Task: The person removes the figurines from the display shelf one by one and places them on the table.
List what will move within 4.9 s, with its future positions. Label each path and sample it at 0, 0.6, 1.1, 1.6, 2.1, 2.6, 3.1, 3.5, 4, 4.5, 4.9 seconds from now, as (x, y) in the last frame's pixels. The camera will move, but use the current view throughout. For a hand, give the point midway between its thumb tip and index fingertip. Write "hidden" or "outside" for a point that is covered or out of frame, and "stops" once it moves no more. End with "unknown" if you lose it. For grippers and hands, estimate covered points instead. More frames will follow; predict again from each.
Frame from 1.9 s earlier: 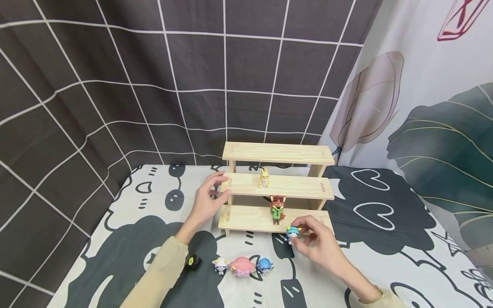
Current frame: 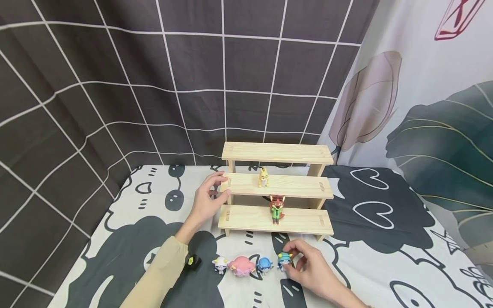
right hand: (287, 262) (287, 264) (286, 267) (286, 267) (291, 262) (297, 253) (300, 241) (299, 225) (298, 207) (292, 190) (287, 183)

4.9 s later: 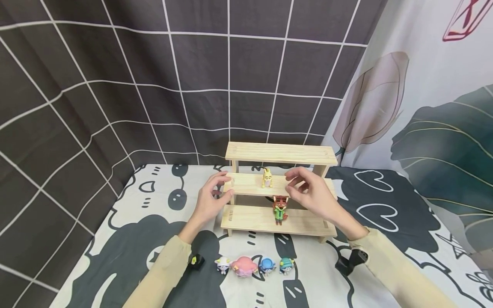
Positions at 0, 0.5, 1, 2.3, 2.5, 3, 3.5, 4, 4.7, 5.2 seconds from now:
yellow rabbit figurine: (267, 178) (267, 178) (267, 178) (267, 177) (267, 177) (268, 177) (268, 176) (270, 177) (273, 178) (277, 181)
right hand: (291, 183) (285, 179) (281, 178) (272, 176) (271, 176) (270, 176) (271, 177) (272, 176) (277, 178) (280, 181)

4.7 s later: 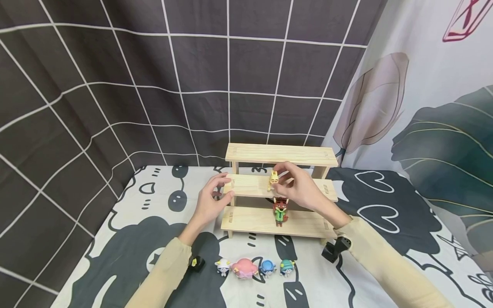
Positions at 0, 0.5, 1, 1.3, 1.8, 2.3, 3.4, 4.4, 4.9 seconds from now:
yellow rabbit figurine: (273, 180) (277, 183) (281, 185) (283, 186) (287, 190) (291, 196) (305, 216) (313, 231) (313, 242)
right hand: (277, 179) (281, 182) (285, 185) (286, 187) (290, 191) (295, 197) (309, 217) (318, 235) (317, 245)

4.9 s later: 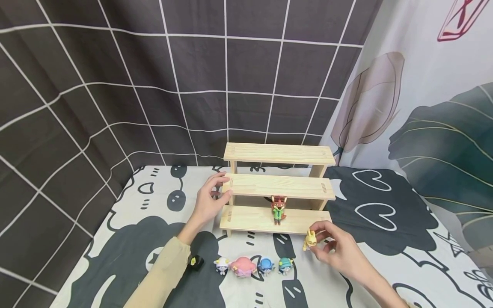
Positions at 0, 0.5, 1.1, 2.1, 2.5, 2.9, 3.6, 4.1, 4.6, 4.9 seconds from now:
yellow rabbit figurine: (310, 240) (309, 246) (308, 253) (306, 258) stops
right hand: (315, 243) (314, 250) (311, 256) (310, 261) (310, 263) (310, 263) (312, 260) (318, 254) (317, 240) (314, 234)

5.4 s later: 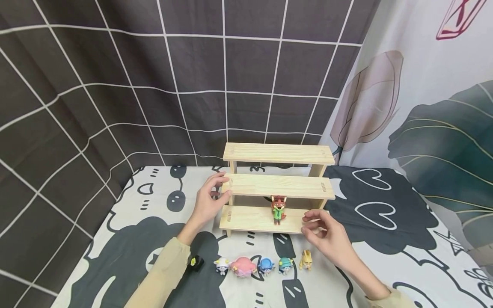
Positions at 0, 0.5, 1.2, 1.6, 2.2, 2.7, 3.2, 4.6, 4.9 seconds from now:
fox figurine in green shirt: (278, 210) (278, 210) (278, 210) (278, 210) (278, 210) (278, 209) (278, 210) (284, 213) (288, 215)
right hand: (307, 225) (303, 219) (293, 214) (289, 211) (287, 209) (285, 209) (285, 209) (292, 213) (296, 215)

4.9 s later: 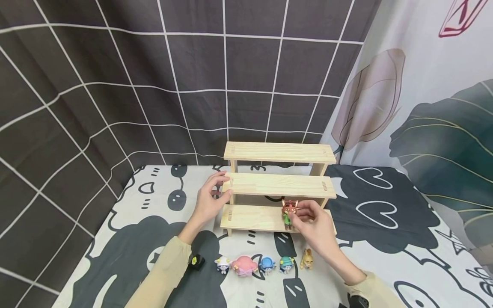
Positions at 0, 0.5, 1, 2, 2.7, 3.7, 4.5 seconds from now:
fox figurine in green shirt: (289, 214) (294, 215) (299, 218) (311, 225) (319, 231) (326, 242) (325, 251)
right hand: (297, 214) (303, 216) (308, 219) (319, 225) (327, 232) (335, 243) (334, 251)

